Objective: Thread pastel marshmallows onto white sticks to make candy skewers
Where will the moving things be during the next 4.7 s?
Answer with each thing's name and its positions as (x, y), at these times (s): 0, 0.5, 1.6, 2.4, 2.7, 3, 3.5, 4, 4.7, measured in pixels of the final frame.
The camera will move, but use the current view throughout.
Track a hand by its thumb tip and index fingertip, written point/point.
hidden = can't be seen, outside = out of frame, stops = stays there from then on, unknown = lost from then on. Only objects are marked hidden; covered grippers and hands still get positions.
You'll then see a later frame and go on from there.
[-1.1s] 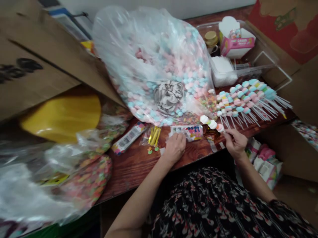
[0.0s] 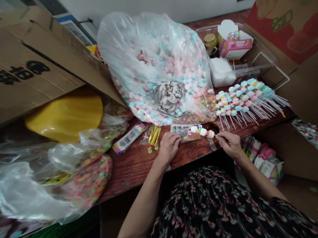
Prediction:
marshmallow skewer: (204, 132) (205, 137) (198, 140) (193, 142) (193, 144) (193, 146) (194, 146) stops
clear printed candy wrapper: (188, 138) (186, 138) (185, 140) (182, 144) (184, 146) (183, 146) (186, 149) (187, 149) (184, 153)
left hand: (181, 138)/(182, 140) (178, 138)/(179, 138) (182, 141)/(183, 141) (185, 147)/(185, 146) (193, 149)/(187, 149) (188, 148)/(184, 148) (197, 155)/(190, 151) (196, 152)/(188, 148) (191, 169)/(191, 158)
right hand: (218, 137)/(217, 138) (222, 139)/(219, 140) (215, 140)/(210, 141) (211, 140)/(206, 140) (209, 145)/(206, 143) (212, 149)/(208, 148) (210, 144)/(208, 145) (209, 147)/(207, 149) (212, 147)/(207, 147)

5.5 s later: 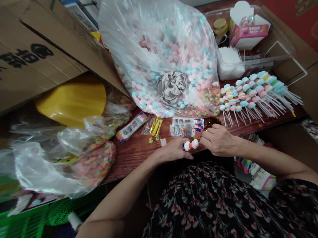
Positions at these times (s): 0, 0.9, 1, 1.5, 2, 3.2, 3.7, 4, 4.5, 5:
marshmallow skewer: (190, 145) (190, 143) (192, 143) (187, 145) (188, 151) (187, 147) (185, 142) (185, 143) (183, 148) (181, 140)
clear printed candy wrapper: (184, 147) (182, 145) (183, 148) (181, 145) (186, 157) (186, 148) (181, 144) (184, 144) (182, 149) (180, 143)
left hand: (192, 158)/(188, 151) (190, 153)/(188, 149) (190, 158)/(189, 151) (187, 151)/(182, 149) (190, 176)/(184, 162) (193, 156)/(190, 149) (183, 148)/(181, 148) (188, 147)/(184, 147) (186, 141)/(186, 142) (178, 134)/(178, 132)
right hand: (204, 141)/(205, 142) (204, 139)/(205, 140) (204, 138)/(205, 139) (200, 144)/(201, 145) (197, 146)/(200, 145) (194, 148)/(193, 147) (200, 138)/(199, 140) (196, 142)/(194, 143) (189, 136)/(188, 139) (183, 135)/(184, 138)

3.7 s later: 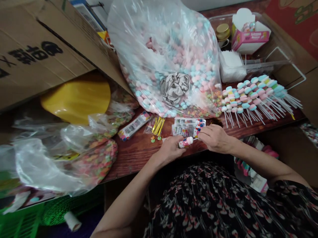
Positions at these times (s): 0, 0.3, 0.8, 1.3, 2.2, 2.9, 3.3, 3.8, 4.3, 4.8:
marshmallow skewer: (187, 142) (187, 143) (185, 147) (183, 139) (177, 156) (194, 138) (189, 146) (196, 142) (190, 145) (186, 145)
clear printed candy wrapper: (183, 143) (186, 144) (184, 148) (183, 142) (176, 157) (192, 138) (188, 148) (195, 144) (190, 147) (186, 147)
gold twist tie: hidden hidden hidden hidden hidden hidden (211, 131) (221, 130) (195, 133) (193, 133)
left hand: (185, 148)/(183, 148) (189, 147)/(186, 147) (188, 140)/(188, 142) (181, 133)/(181, 132) (187, 144)/(185, 151) (190, 142)/(195, 140) (195, 137)/(194, 136) (203, 135)/(202, 134) (198, 136)/(198, 139) (194, 134)/(194, 139)
right hand: (202, 137)/(201, 139) (198, 142)/(196, 143) (192, 136)/(191, 138) (186, 135)/(187, 137) (189, 142)/(185, 141) (202, 136)/(202, 142) (220, 133)/(218, 134) (224, 130)/(220, 131) (203, 137)/(194, 133) (199, 138)/(197, 134)

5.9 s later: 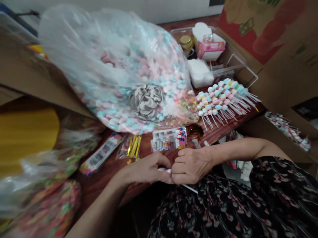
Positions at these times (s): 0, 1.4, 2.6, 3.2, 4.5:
marshmallow skewer: hidden hidden (216, 128) (193, 131) (188, 138)
clear printed candy wrapper: hidden hidden (172, 136) (176, 139) (179, 145)
left hand: (173, 183)/(166, 180) (133, 206)/(137, 199) (174, 143)/(175, 143) (172, 143)/(174, 142) (174, 149)/(177, 148)
right hand: (176, 179)/(179, 174) (209, 120)/(205, 119) (216, 124)/(215, 126) (211, 124)/(207, 125) (198, 133)/(195, 136)

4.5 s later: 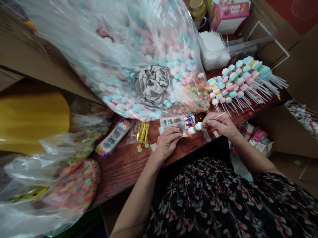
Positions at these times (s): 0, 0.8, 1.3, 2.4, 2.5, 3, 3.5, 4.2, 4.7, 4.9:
marshmallow skewer: (196, 128) (189, 137) (186, 140) (178, 148) (174, 148) (175, 148) (173, 161) (182, 145) (184, 145) (180, 147)
clear printed candy wrapper: (185, 134) (183, 142) (183, 143) (177, 152) (175, 152) (174, 151) (171, 164) (181, 146) (184, 147) (179, 149)
left hand: (180, 137)/(183, 137) (195, 147)/(189, 142) (197, 151)/(191, 133) (175, 136)/(181, 145) (171, 136)/(177, 137) (174, 144)/(177, 146) (179, 152)/(178, 157) (178, 151)/(182, 148) (188, 139)/(187, 137) (184, 139)/(183, 138)
right hand: (207, 123)/(204, 126) (195, 133)/(193, 138) (188, 137)/(191, 142) (179, 137)/(174, 135) (178, 141)/(175, 138) (173, 140)/(173, 144) (182, 149)/(178, 149) (196, 141)/(193, 142) (212, 127)/(210, 129) (211, 130)/(208, 131)

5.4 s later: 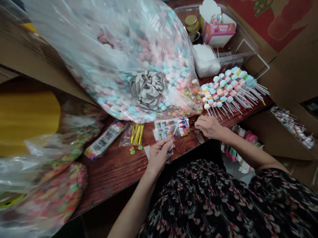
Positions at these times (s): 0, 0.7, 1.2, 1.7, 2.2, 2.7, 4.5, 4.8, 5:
marshmallow skewer: (169, 150) (174, 155) (175, 164) (177, 164) (182, 155) (182, 162) (158, 156) (166, 163) (161, 174)
clear printed candy wrapper: (169, 153) (173, 158) (174, 167) (177, 166) (182, 157) (182, 165) (155, 152) (166, 164) (160, 176)
gold twist tie: hidden (194, 131) (182, 144) (182, 149) (178, 148) (182, 149) (171, 170) (167, 169) (164, 168)
left hand: (172, 142)/(172, 141) (178, 147)/(178, 146) (182, 151)/(183, 147) (181, 156)/(181, 153) (182, 148)/(184, 145) (182, 152)/(182, 148) (169, 149)/(171, 145) (173, 166)/(173, 154) (167, 179)/(164, 170)
right hand: (198, 127)/(196, 130) (199, 123)/(197, 126) (186, 144)/(185, 148) (186, 149)/(183, 152) (185, 150)/(179, 151) (185, 151)/(179, 150) (172, 163)/(174, 166) (168, 160)/(170, 161) (168, 168)/(170, 167)

